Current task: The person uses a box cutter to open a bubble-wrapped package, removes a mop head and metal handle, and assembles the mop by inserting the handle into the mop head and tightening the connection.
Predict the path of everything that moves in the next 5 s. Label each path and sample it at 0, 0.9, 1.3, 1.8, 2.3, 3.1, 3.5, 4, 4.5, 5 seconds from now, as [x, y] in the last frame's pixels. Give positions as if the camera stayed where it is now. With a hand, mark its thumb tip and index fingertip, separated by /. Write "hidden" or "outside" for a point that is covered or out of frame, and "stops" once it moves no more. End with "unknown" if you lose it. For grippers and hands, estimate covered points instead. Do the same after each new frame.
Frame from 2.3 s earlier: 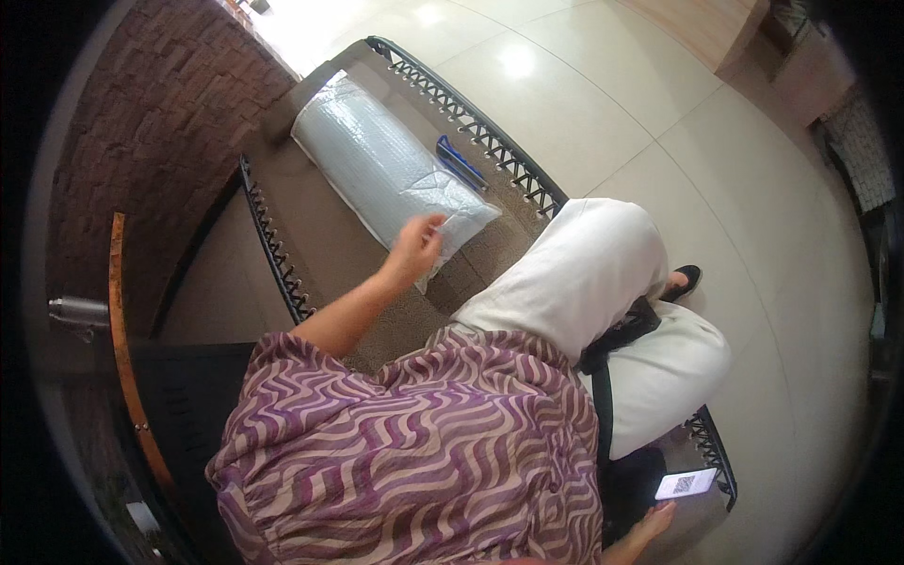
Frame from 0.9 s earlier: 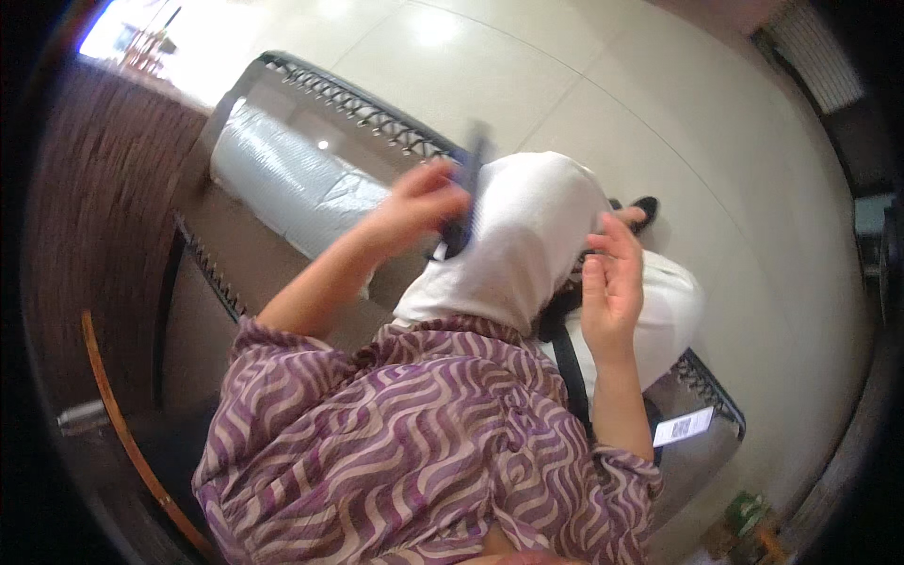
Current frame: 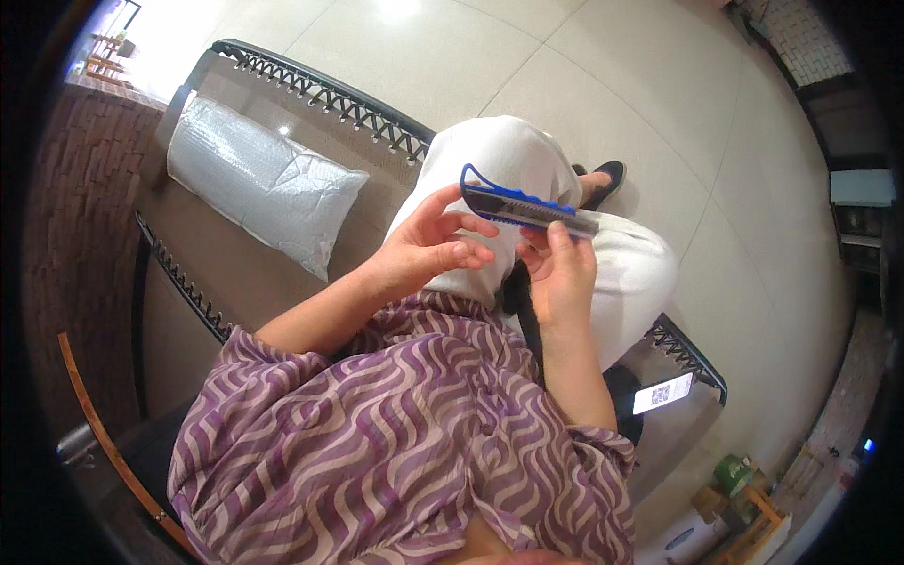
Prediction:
blue box cutter: [525, 210] [529, 259] [531, 238] [537, 238] [548, 245] [565, 250] [565, 247] [511, 240] [575, 197] [544, 222]
white bubble mailer package: [263, 184] [263, 184] [263, 184] [263, 184] [263, 184] [251, 176] [250, 169] [206, 151] [239, 225] [365, 186]
left hand: [467, 248]/[478, 188] [486, 227]/[518, 266] [504, 234]/[525, 259] [504, 243]/[524, 266] [513, 264]/[537, 269] [355, 182]/[347, 152] [364, 158]/[363, 152] [364, 134]/[340, 142] [437, 190]/[445, 134] [249, 226]/[241, 241]
right hand: [557, 223]/[556, 211] [565, 243]/[564, 217] [502, 294]/[530, 238] [513, 284]/[527, 247] [536, 269]/[531, 257] [571, 242]/[556, 233] [552, 248]/[550, 240] [478, 261]/[485, 232] [594, 179]/[567, 188] [529, 209]/[529, 204]

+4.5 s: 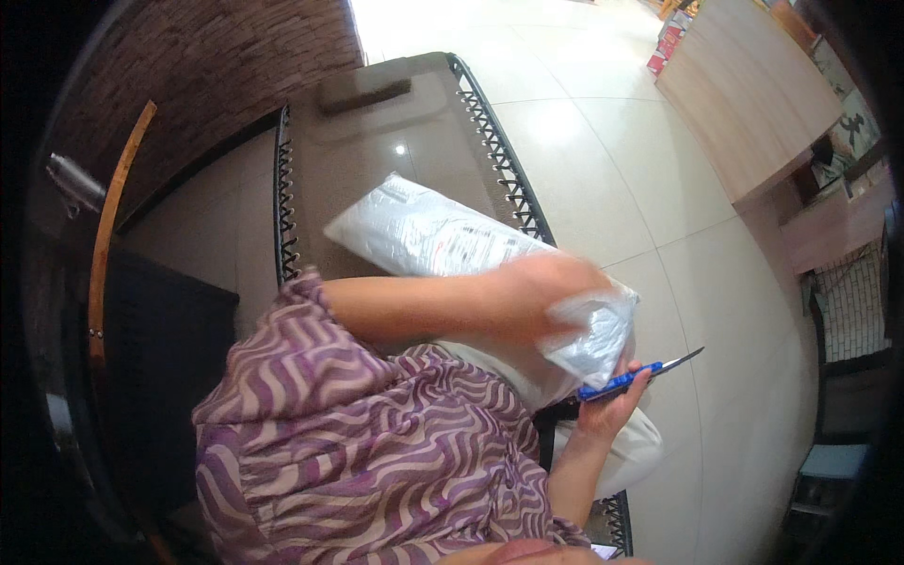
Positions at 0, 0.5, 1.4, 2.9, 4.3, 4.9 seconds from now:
blue box cutter: [631, 377] [599, 382] [590, 396] [605, 459] [653, 412] [608, 455]
white bubble mailer package: [473, 261] [493, 274] [526, 287] [591, 355] [614, 322] [598, 348]
left hand: [579, 329]/[605, 301] [368, 218]/[349, 221] [527, 365]/[545, 378] [574, 388]/[598, 384] [529, 302]/[535, 293] [572, 384]/[608, 366]
right hand: [651, 372]/[631, 369] [596, 368]/[596, 364] [583, 397]/[572, 391] [589, 457]/[591, 447] [649, 398]/[653, 393] [604, 462]/[606, 440]

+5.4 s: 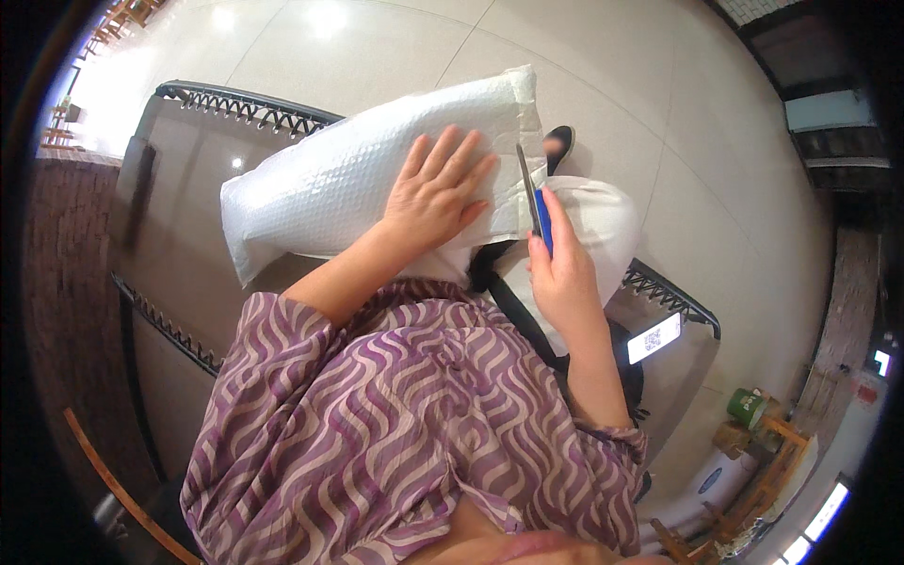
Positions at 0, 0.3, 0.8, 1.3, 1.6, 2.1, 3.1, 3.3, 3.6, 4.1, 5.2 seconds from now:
blue box cutter: [540, 215] [536, 193] [539, 198] [541, 198] [540, 255] [581, 299] [540, 171] [530, 164] [518, 220] [538, 188] [574, 222]
white bubble mailer package: [384, 172] [388, 166] [406, 184] [418, 176] [418, 164] [406, 180] [394, 197] [390, 199] [386, 199] [393, 198] [405, 182]
left hand: [478, 205]/[492, 159] [479, 175]/[481, 119] [534, 87]/[505, 82] [548, 59]/[526, 58] [539, 34]/[517, 38] [514, 87]/[504, 74] [513, 94]/[497, 83] [511, 95]/[494, 87] [505, 90]/[486, 82] [505, 91]/[492, 82] [473, 47]/[465, 16]
right hand: [535, 241]/[550, 197] [534, 210]/[546, 169] [540, 221]/[552, 170] [550, 210]/[559, 164] [542, 282]/[542, 242] [594, 330]/[584, 276] [545, 200]/[548, 150] [536, 188]/[539, 142] [525, 243]/[528, 208] [543, 212]/[549, 161] [549, 228]/[562, 216]

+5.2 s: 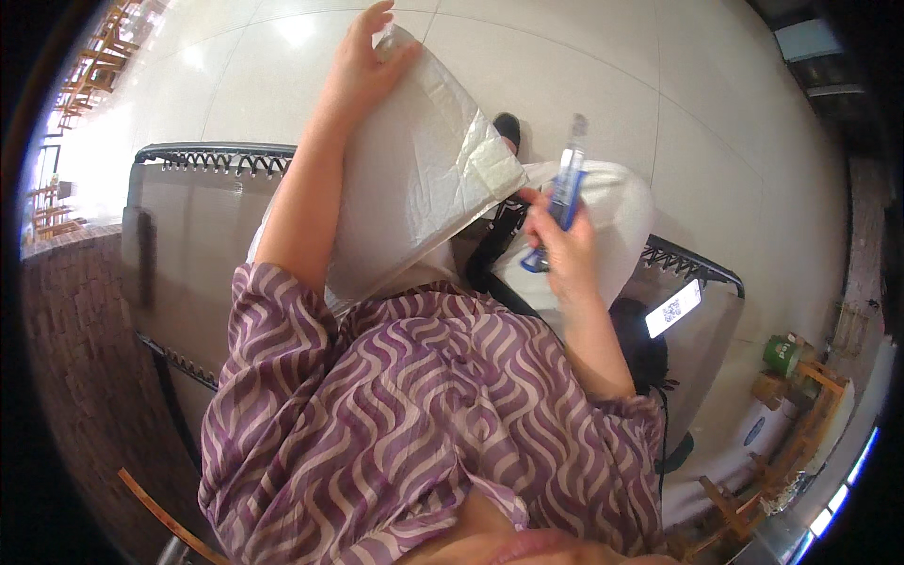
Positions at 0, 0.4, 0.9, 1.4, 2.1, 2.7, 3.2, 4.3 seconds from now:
blue box cutter: [562, 198] [555, 232] [528, 263] [507, 252] [489, 251] [522, 249] [671, 288] [663, 352]
white bubble mailer package: [384, 191] [370, 195] [373, 171] [373, 173] [381, 175] [379, 178] [371, 194] [346, 201]
left hand: [419, 40]/[404, 11] [472, 183]/[500, 138] [472, 169]/[485, 156] [468, 173]/[484, 162] [471, 180]/[485, 170] [476, 186]/[486, 177] [448, 166]/[452, 163] [444, 215]/[441, 191]
right hand: [536, 209]/[550, 192] [565, 225]/[538, 213] [517, 280]/[537, 254] [492, 263]/[517, 243] [467, 254]/[479, 256] [506, 261]/[520, 256] [658, 262]/[656, 261] [458, 179]/[477, 132]

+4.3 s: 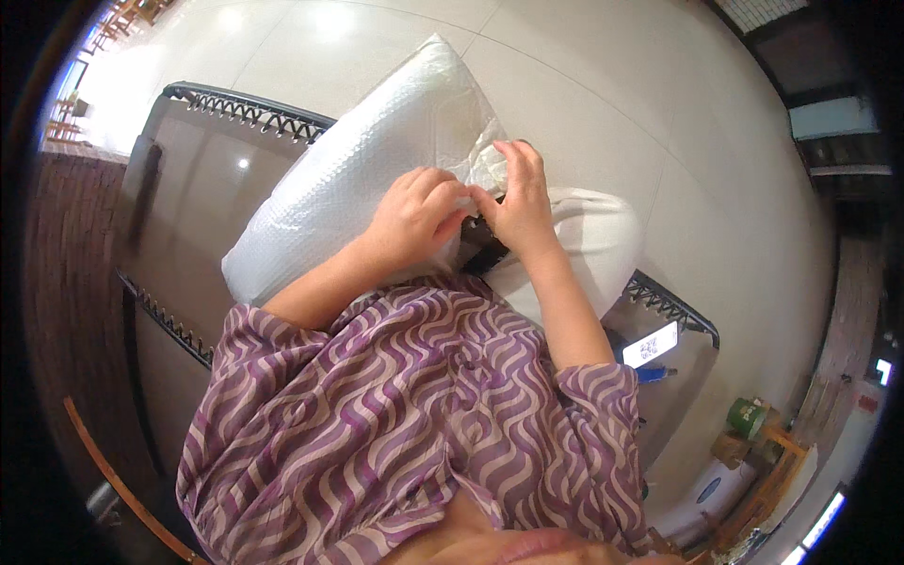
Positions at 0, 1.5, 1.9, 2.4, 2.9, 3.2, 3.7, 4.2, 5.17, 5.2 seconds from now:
white bubble mailer package: [367, 184] [358, 189] [363, 186] [363, 198] [342, 204] [317, 198] [314, 195] [318, 189] [299, 177] [299, 178]
left hand: [457, 216]/[461, 192] [482, 195]/[490, 211] [474, 213]/[485, 217] [443, 227]/[450, 233] [450, 265]/[453, 261] [279, 217]/[320, 197] [387, 168]/[384, 135] [399, 172]/[397, 133] [354, 161]/[346, 123] [360, 161]/[351, 121]
right hand: [476, 187]/[503, 147] [497, 172]/[506, 179] [538, 151]/[528, 165] [499, 182]/[520, 191] [467, 208]/[493, 190] [398, 214]/[412, 211] [404, 210]/[422, 214] [437, 188]/[463, 211] [533, 184]/[528, 190] [508, 181]/[506, 180]

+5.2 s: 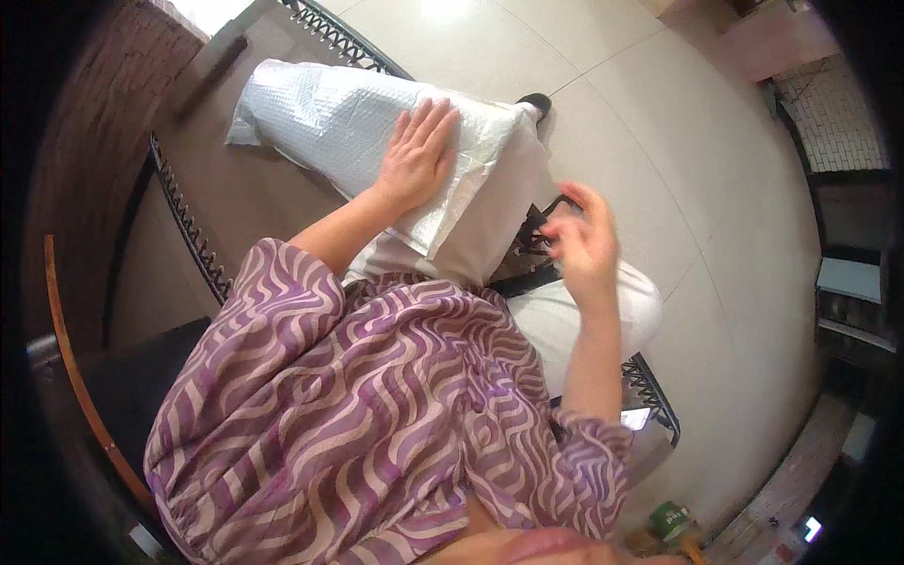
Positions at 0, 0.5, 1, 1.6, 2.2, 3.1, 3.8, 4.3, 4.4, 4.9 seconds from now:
white bubble mailer package: [379, 138] [379, 137] [382, 142] [393, 140] [393, 140] [387, 141] [360, 147] [360, 132] [367, 137] [383, 154]
left hand: [444, 151]/[453, 112] [444, 168]/[449, 164] [462, 217]/[448, 217] [475, 228]/[461, 236] [448, 202]/[436, 196] [455, 123]/[469, 96] [465, 163]/[477, 133] [451, 148]/[459, 125] [441, 143]/[449, 116] [447, 148]/[463, 127]
right hand: [569, 233]/[567, 230] [476, 189]/[523, 144] [469, 218]/[482, 177] [462, 258]/[483, 208] [487, 253]/[515, 213] [489, 185]/[485, 184] [487, 168]/[497, 159] [489, 188]/[503, 205] [541, 158]/[540, 188] [490, 177]/[506, 159]

